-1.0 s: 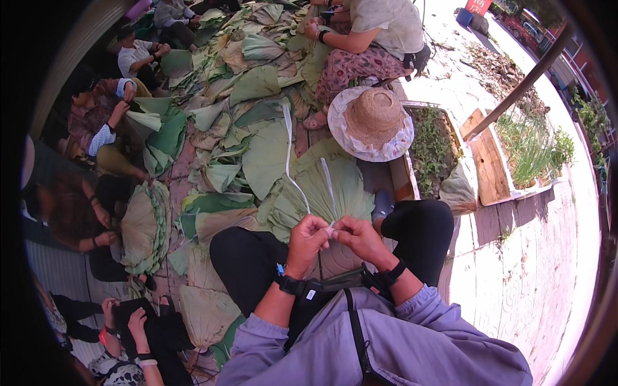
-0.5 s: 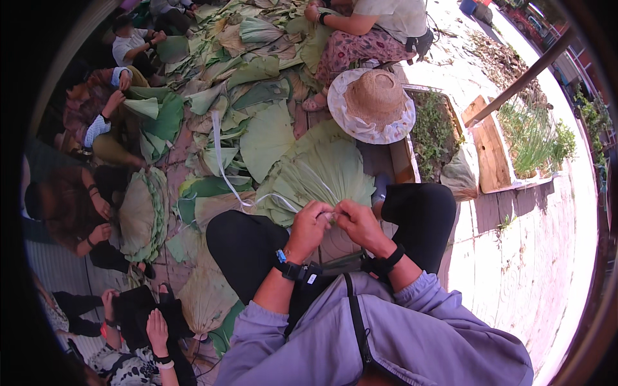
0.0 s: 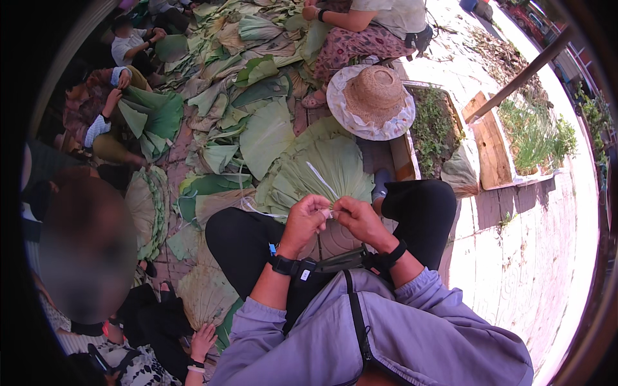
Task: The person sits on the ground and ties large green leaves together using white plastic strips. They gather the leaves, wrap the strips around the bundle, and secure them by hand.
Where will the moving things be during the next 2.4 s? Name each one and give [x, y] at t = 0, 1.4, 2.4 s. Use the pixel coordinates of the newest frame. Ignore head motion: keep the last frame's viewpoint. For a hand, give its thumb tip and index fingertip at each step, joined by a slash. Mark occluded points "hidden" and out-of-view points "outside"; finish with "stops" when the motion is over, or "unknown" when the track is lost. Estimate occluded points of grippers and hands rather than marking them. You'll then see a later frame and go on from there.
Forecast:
white plastic strip: [326, 207] [309, 197] [321, 210]
left hand: [328, 211]/[328, 207] [331, 216]/[334, 209] [314, 213]/[306, 216]
right hand: [337, 215]/[338, 214] [348, 208]/[349, 207] [357, 204]/[356, 210]

